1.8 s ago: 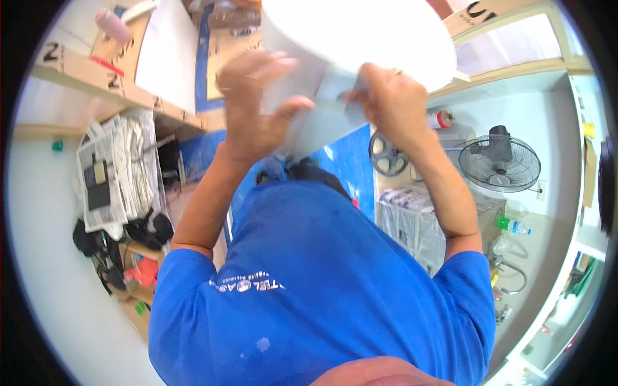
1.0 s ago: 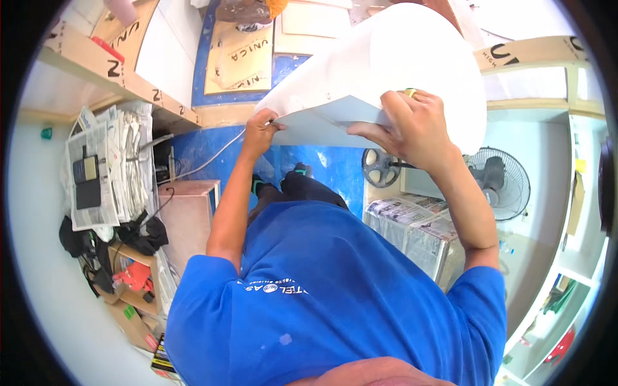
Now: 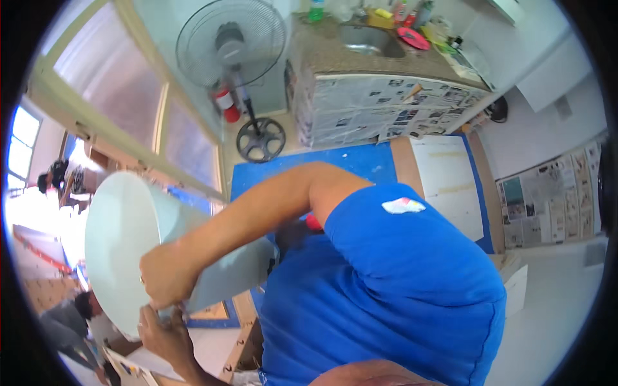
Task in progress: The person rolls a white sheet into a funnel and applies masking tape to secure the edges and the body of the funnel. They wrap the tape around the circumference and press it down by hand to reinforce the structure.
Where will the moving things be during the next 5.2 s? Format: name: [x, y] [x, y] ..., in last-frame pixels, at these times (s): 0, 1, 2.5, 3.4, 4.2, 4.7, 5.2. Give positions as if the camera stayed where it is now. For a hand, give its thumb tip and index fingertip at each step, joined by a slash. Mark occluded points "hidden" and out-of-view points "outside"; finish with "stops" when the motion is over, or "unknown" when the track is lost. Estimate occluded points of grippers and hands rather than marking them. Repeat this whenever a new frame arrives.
rolled white sheet: [169, 246] [148, 275] [140, 238] [170, 257] [186, 265] [167, 289] [144, 271]
left hand: [173, 315]/[155, 305] [203, 299]/[194, 308] [173, 274]/[175, 277] [154, 272]/[137, 271] [416, 350]/[417, 349] [262, 301]/[247, 311] [225, 295]/[225, 297]
right hand: [181, 302]/[170, 291] [125, 194]/[109, 184] [105, 167]/[93, 166] [147, 236]/[136, 236] [139, 218]/[123, 226] [163, 254]/[154, 260] [174, 263]/[169, 268]

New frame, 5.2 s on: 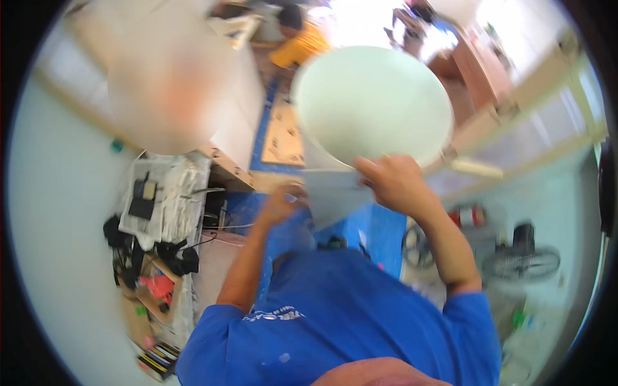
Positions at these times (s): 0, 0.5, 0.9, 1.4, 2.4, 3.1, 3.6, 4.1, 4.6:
rolled white sheet: [362, 125] [372, 117] [368, 119] [372, 119] [367, 147] [384, 146] [370, 141] [365, 127] [353, 127]
left hand: [307, 203]/[304, 198] [405, 94]/[419, 87] [422, 103]/[443, 96] [404, 104]/[405, 99] [389, 85]/[388, 81] [381, 96]/[375, 99] [366, 111]/[352, 117] [313, 111]/[302, 120] [335, 68]/[371, 60]
right hand: [371, 181]/[368, 174] [360, 184]/[357, 177] [365, 191]/[362, 181] [370, 195]/[372, 182] [375, 190]/[391, 184] [398, 180]/[407, 172] [396, 170]/[411, 163] [395, 157]/[409, 137] [410, 147]/[421, 139]

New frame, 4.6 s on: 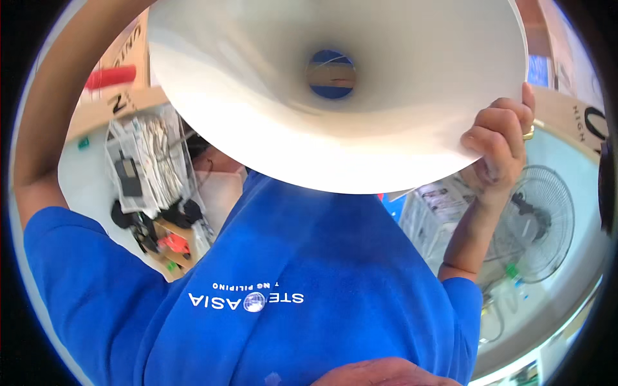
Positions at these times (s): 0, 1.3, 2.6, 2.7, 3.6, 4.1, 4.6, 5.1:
rolled white sheet: [338, 92] [307, 35] [357, 13] [357, 16] [317, 48] [324, 43] outside outside
left hand: outside [216, 66]/[202, 38] [277, 2]/outside outside outside outside outside outside
right hand: [445, 140]/[469, 139] [453, 116]/[474, 101] [397, 118]/[403, 114] [400, 122]/[400, 123] [361, 111]/[375, 108] [309, 104]/[378, 81] [347, 59]/outside outside

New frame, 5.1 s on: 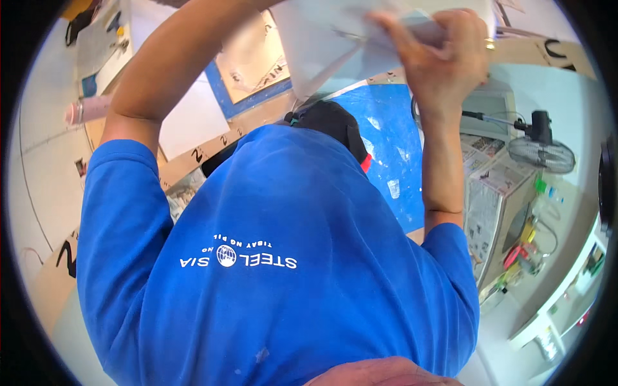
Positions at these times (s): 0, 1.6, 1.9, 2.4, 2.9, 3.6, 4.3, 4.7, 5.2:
rolled white sheet: [352, 39] outside outside [363, 20] [383, 3] outside outside outside outside
left hand: outside outside outside outside outside outside [403, 1]/outside [404, 2]/outside outside
right hand: [401, 29]/[433, 30] outside outside outside [431, 22]/[455, 18] [311, 72]/[316, 73] [288, 68]/[295, 65] [364, 77]/[362, 69] [419, 1]/outside

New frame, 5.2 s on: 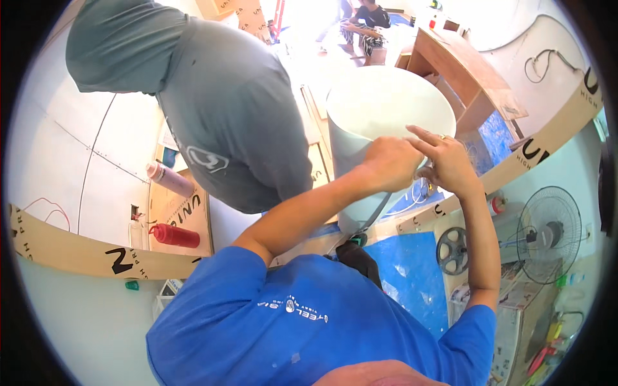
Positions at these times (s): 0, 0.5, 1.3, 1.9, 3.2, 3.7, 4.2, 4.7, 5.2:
rolled white sheet: [381, 130] [380, 127] [390, 115] [392, 106] [370, 133] [374, 139] [382, 145] [392, 170] [390, 233]
left hand: [411, 174]/[404, 166] [422, 169]/[417, 167] [413, 173]/[411, 170] [400, 158]/[403, 156] [416, 149]/[413, 152] [415, 128]/[409, 129] [415, 122]/[408, 117] [400, 123]/[389, 108] [396, 248]/[384, 250]
right hand: [419, 174]/[419, 152] [434, 164]/[434, 156] [421, 171]/[430, 169] [407, 162]/[411, 158] [418, 150]/[420, 143] [416, 130]/[414, 121] [411, 116]/[414, 110] [388, 107]/[389, 86] [357, 213]/[341, 188]

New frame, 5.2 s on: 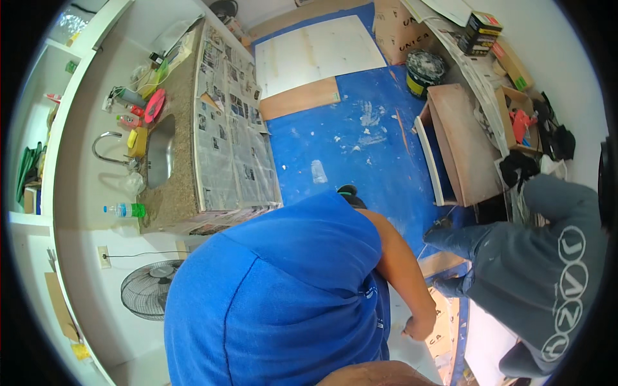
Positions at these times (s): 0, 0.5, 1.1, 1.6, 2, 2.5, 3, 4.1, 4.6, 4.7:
rolled white sheet: [410, 352] hidden hidden hidden hidden [387, 374] [374, 365] [196, 324] [141, 115] [151, 114]
left hand: [399, 332]/[407, 326] [375, 217]/[379, 210] [315, 204]/[314, 196] [300, 204]/[294, 200] [306, 196]/[299, 192] [310, 165]/[307, 161] [406, 221]/[414, 223] [245, 276]/[244, 301] [206, 84]/[200, 87] [212, 74]/[211, 80]
right hand: [448, 379]/outside [481, 316]/[496, 326] [496, 299]/[512, 307] [497, 313]/[513, 320] unknown

